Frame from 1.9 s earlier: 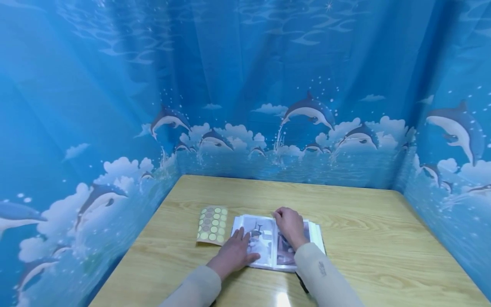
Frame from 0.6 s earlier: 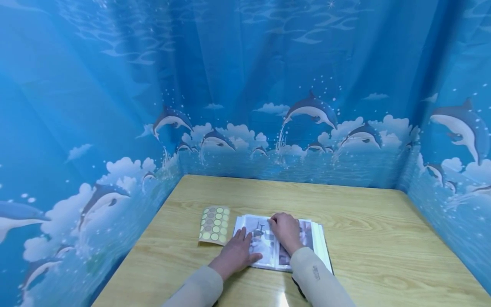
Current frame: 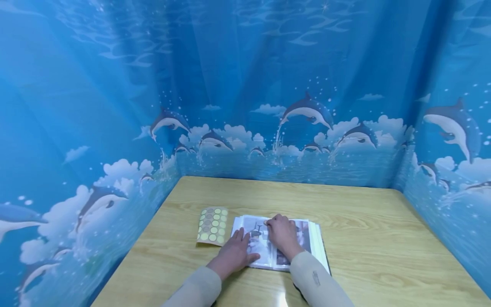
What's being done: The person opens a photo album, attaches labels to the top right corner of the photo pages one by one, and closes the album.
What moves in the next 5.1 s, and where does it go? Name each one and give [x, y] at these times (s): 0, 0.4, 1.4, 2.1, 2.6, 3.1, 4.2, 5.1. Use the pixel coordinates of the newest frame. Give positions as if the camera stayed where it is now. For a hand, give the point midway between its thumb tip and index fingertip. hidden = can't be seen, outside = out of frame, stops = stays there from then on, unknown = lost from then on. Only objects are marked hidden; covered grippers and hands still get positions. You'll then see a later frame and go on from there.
right hand: [266, 225] [263, 229] [260, 232] stops

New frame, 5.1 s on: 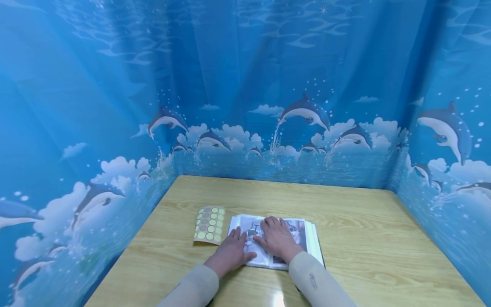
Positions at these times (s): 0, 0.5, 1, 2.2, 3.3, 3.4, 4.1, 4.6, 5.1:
left hand: [250, 245] [250, 244] [250, 244] [234, 227] [200, 219] [198, 220] [196, 225] [199, 233] [198, 231]
right hand: [256, 230] [257, 232] [269, 234] [292, 244] stops

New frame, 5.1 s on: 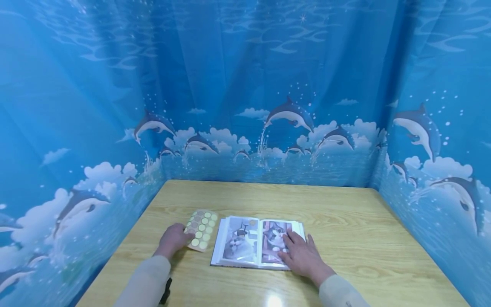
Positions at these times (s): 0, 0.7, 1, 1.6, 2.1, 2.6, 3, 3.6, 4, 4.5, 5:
sheet of round yellow labels: [201, 230] [204, 223] [207, 216] [226, 210] [240, 212] [252, 213] [257, 213] [258, 212] [261, 209] [257, 212] [258, 213]
left hand: [187, 234] [192, 223] [194, 216] [214, 213] [229, 216] [242, 220] [248, 221] [251, 223] [256, 224] [259, 224] [260, 223]

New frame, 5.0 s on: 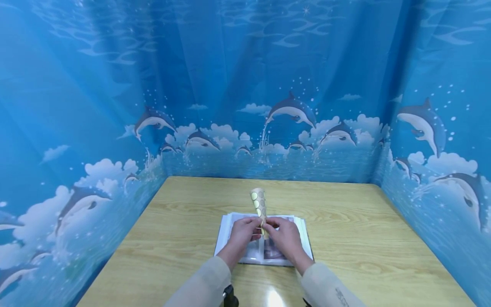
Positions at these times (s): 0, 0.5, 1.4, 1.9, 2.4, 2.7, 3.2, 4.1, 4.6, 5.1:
sheet of round yellow labels: [260, 210] [260, 209] [260, 211] [261, 211] [265, 211] [264, 211] [251, 207] [213, 213] [209, 219] [208, 219]
round yellow label: [263, 223] [264, 222] [266, 221] [266, 221] [268, 221] [270, 220] [274, 220] [280, 221] [282, 221] [284, 222]
left hand: [262, 220] [264, 221] [263, 220] [262, 223] [259, 222] [255, 221] [242, 217] [201, 214] [192, 215] [215, 212]
right hand: [262, 223] [264, 223] [266, 222] [267, 223] [271, 222] [274, 221] [277, 221] [283, 223] stops

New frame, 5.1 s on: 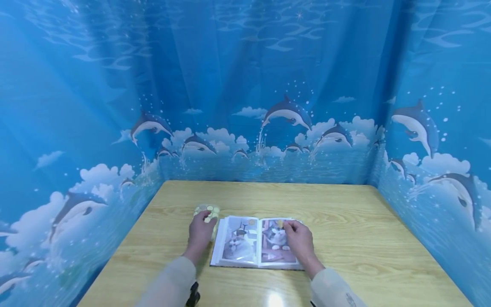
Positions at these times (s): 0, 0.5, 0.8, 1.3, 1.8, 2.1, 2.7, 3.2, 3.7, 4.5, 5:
round yellow label: [281, 224] [285, 223] [287, 222] [292, 218] [293, 218] [291, 219] [289, 221] [286, 223] [285, 225] hidden hidden
left hand: [212, 215] [240, 221] [255, 232] [268, 243] [271, 250] [272, 250] unknown
right hand: [283, 225] [288, 224] [291, 222] [295, 219] [296, 219] [294, 219] [291, 220] [287, 223] [285, 226] [281, 231] [280, 232]

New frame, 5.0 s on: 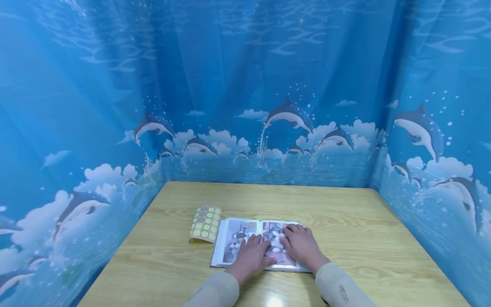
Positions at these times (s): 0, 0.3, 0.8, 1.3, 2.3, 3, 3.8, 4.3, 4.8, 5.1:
right hand: [281, 234] [281, 233] [282, 233] [280, 233] [283, 235] [281, 232] [281, 233] [287, 234] [294, 235] [298, 235]

